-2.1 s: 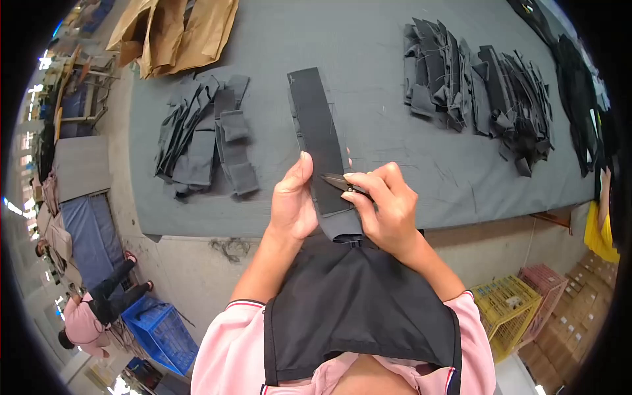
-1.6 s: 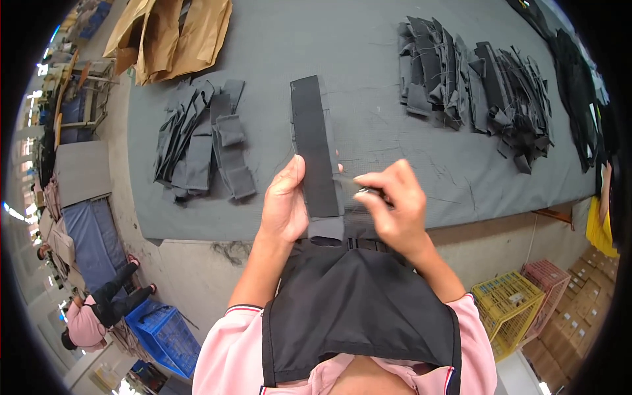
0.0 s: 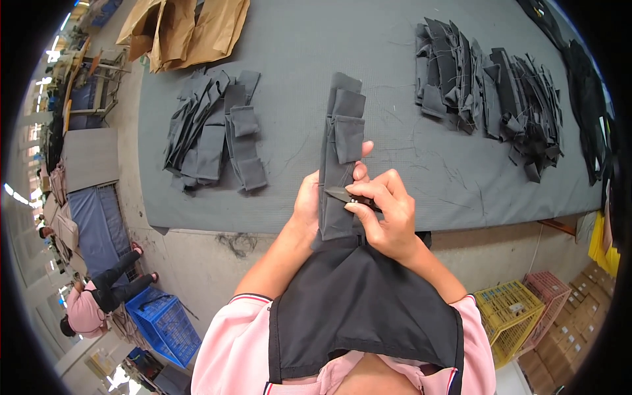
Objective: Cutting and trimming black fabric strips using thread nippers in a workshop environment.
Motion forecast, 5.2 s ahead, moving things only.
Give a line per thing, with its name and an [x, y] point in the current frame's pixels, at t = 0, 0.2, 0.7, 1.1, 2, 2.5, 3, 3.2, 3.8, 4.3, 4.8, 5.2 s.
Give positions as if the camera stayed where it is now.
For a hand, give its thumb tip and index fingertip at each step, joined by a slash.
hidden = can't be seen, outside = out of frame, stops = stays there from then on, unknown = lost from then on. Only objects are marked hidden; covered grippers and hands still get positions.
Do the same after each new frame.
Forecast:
black fabric strip with loops: [342, 158] [343, 159] [344, 159] [352, 155] [352, 164] [354, 167] [360, 181] [358, 178] [368, 193] stops
thread nippers with orange cord: [351, 197] [348, 198] [352, 196] [371, 188] [390, 165] [396, 172] [376, 169] [376, 171] [412, 163] [405, 163] [398, 169] [412, 173]
left hand: [339, 163]/[367, 145] [341, 164]/[370, 146] [342, 163]/[370, 146] [333, 153]/[351, 140] [351, 159]/[359, 154] [354, 163]/[361, 159] [365, 174]/[369, 167] [365, 175]/[368, 169] [376, 191]/[381, 169] [372, 164]/[385, 151] [373, 172]/[387, 159] [366, 165]/[383, 154]
right hand: [352, 201]/[355, 189] [349, 202]/[355, 190] [353, 200]/[359, 188] [350, 198]/[366, 176] [393, 173]/[399, 157] [395, 178]/[400, 165] [379, 175]/[383, 158] [381, 178]/[384, 161] [386, 168]/[388, 162] [404, 174]/[411, 154] [412, 167]/[395, 159] [412, 178]/[418, 161]

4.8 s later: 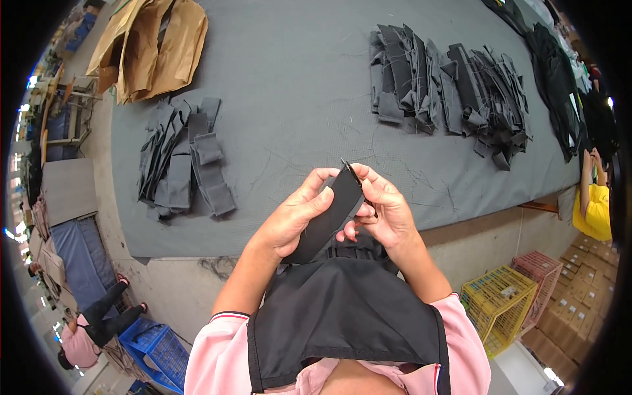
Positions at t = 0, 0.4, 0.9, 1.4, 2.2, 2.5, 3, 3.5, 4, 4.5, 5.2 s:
black fabric strip with loops: [329, 212] [325, 210] [330, 213] [324, 185] [340, 193] [317, 193] [320, 197] [323, 197] [322, 197] [324, 197] [315, 188]
thread nippers with orange cord: [355, 180] [369, 183] [360, 179] [370, 184] [385, 144] [375, 165] [351, 185] [357, 189] [337, 184] [354, 189] [368, 193]
left hand: [329, 187]/[344, 171] [322, 181]/[339, 167] [332, 185]/[348, 174] [333, 194]/[331, 167] [343, 206]/[327, 149] [323, 178]/[327, 164] [328, 191]/[329, 168] [331, 192]/[320, 163] [333, 194]/[316, 157] [332, 196]/[329, 172] [318, 186]/[322, 172]
right hand: [369, 177]/[351, 171] [369, 188]/[373, 170] [366, 187]/[369, 171] [370, 189]/[373, 176] [353, 148]/[362, 154] [362, 168]/[370, 154] [357, 192]/[358, 176] [356, 194]/[358, 179] [342, 191]/[339, 174] [339, 191]/[344, 181] [350, 193]/[357, 175]

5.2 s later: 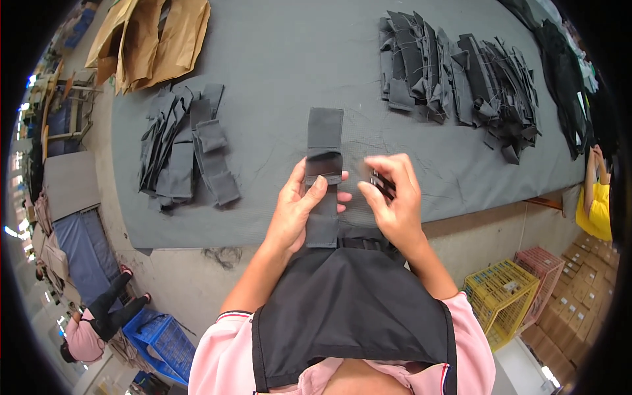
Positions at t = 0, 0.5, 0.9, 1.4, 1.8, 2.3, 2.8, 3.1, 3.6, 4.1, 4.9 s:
black fabric strip with loops: [324, 176] [325, 175] [328, 173] [330, 190] [331, 188] [335, 192] [339, 191] [338, 190] [341, 186] [330, 176] [334, 177]
thread nippers with orange cord: [380, 182] [357, 188] [354, 187] [347, 187] [358, 196] [350, 196] [350, 198] [349, 198] [363, 199] [378, 179] [375, 176]
left hand: [328, 174]/[331, 159] [328, 174]/[325, 152] [331, 174]/[334, 158] [334, 184]/[337, 175] [333, 193]/[339, 182] [339, 203]/[342, 188] [344, 205]/[345, 192] [344, 204]/[345, 194] [340, 199]/[341, 182] [332, 190]/[334, 173] [334, 193]/[338, 178]
right hand: [361, 182]/[369, 163] [363, 197]/[368, 184] [357, 195]/[362, 184] [350, 189]/[358, 179] [361, 202]/[361, 187] [360, 200]/[358, 188] [363, 204]/[355, 190] [357, 203]/[355, 189] [363, 203]/[365, 190] [376, 185]/[382, 169] [373, 182]/[381, 167]

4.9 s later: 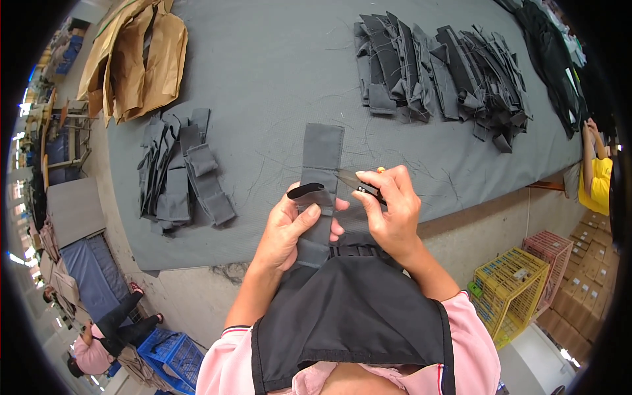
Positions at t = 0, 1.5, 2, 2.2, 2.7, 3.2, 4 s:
black fabric strip with loops: [319, 190] [319, 189] [319, 190] [324, 191] [331, 193] [333, 194] [283, 166]
thread nippers with orange cord: [359, 185] [357, 185] [363, 189] [355, 187] [341, 183] [337, 183] [346, 224]
left hand: [320, 205]/[324, 190] [323, 202]/[325, 185] [324, 206]/[324, 182] [329, 207]/[322, 176] [334, 212]/[330, 179] [334, 214]/[331, 182] [272, 146]/[282, 144]
right hand: [358, 190]/[364, 176] [354, 190]/[361, 175] [359, 190]/[364, 179] [354, 190]/[357, 176] [356, 191]/[346, 174] [357, 191]/[346, 177] [345, 227]/[344, 213]

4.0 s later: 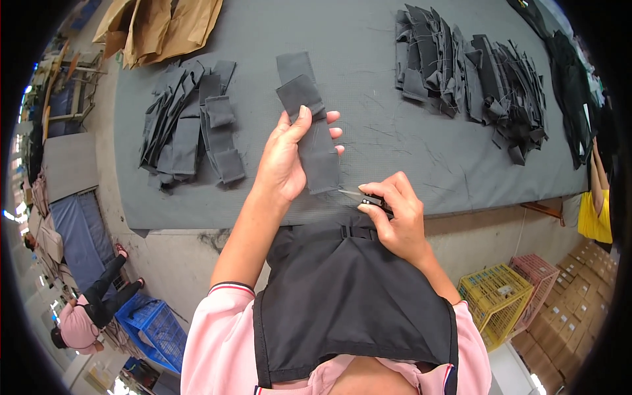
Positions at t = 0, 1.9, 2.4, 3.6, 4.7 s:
black fabric strip with loops: [312, 128] [329, 134] [314, 126] [316, 127] [324, 137]
thread nippers with orange cord: [367, 199] [338, 198] [352, 228] [368, 183] [348, 196]
left hand: [305, 105]/[313, 106] [330, 115]/[335, 117] [317, 106]/[326, 106] [314, 109]/[321, 108] [311, 120]/[333, 117]
right hand: [365, 204]/[368, 188] [351, 205]/[343, 190] [356, 208]/[349, 201] [364, 189]/[368, 172] [345, 200]/[352, 188]

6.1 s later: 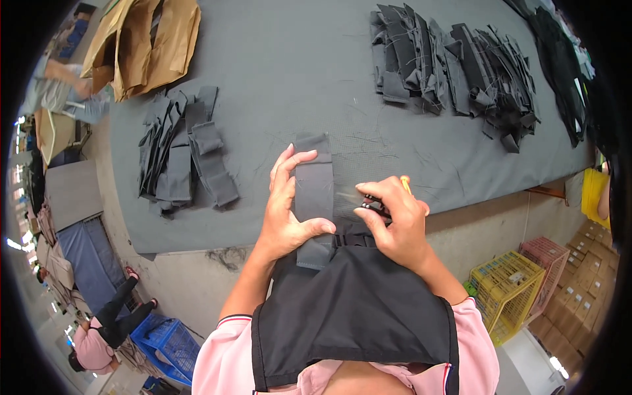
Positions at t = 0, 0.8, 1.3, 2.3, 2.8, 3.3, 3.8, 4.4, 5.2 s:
black fabric strip with loops: [315, 197] [317, 198] [320, 203] [323, 206] [297, 191] [290, 172] [301, 163] [309, 170] [313, 173]
thread nippers with orange cord: [367, 202] [365, 192] [339, 190] [325, 164] [443, 196] [333, 171] [353, 197] [371, 165] [358, 171]
left hand: [342, 232]/[319, 166] [339, 233]/[320, 170] [344, 239]/[324, 191] [341, 211]/[320, 195] [297, 175]/[286, 179] [259, 144]/[273, 171] [265, 130]/[282, 126] [320, 172]/[309, 175] [321, 173]/[313, 179]
right hand: [361, 205]/[365, 186] [359, 199]/[360, 183] [342, 197]/[344, 183] [321, 167]/[315, 158] [391, 208]/[411, 211] [319, 178]/[308, 168] [318, 195]/[317, 187] [340, 170]/[345, 158] [354, 179]/[360, 160]

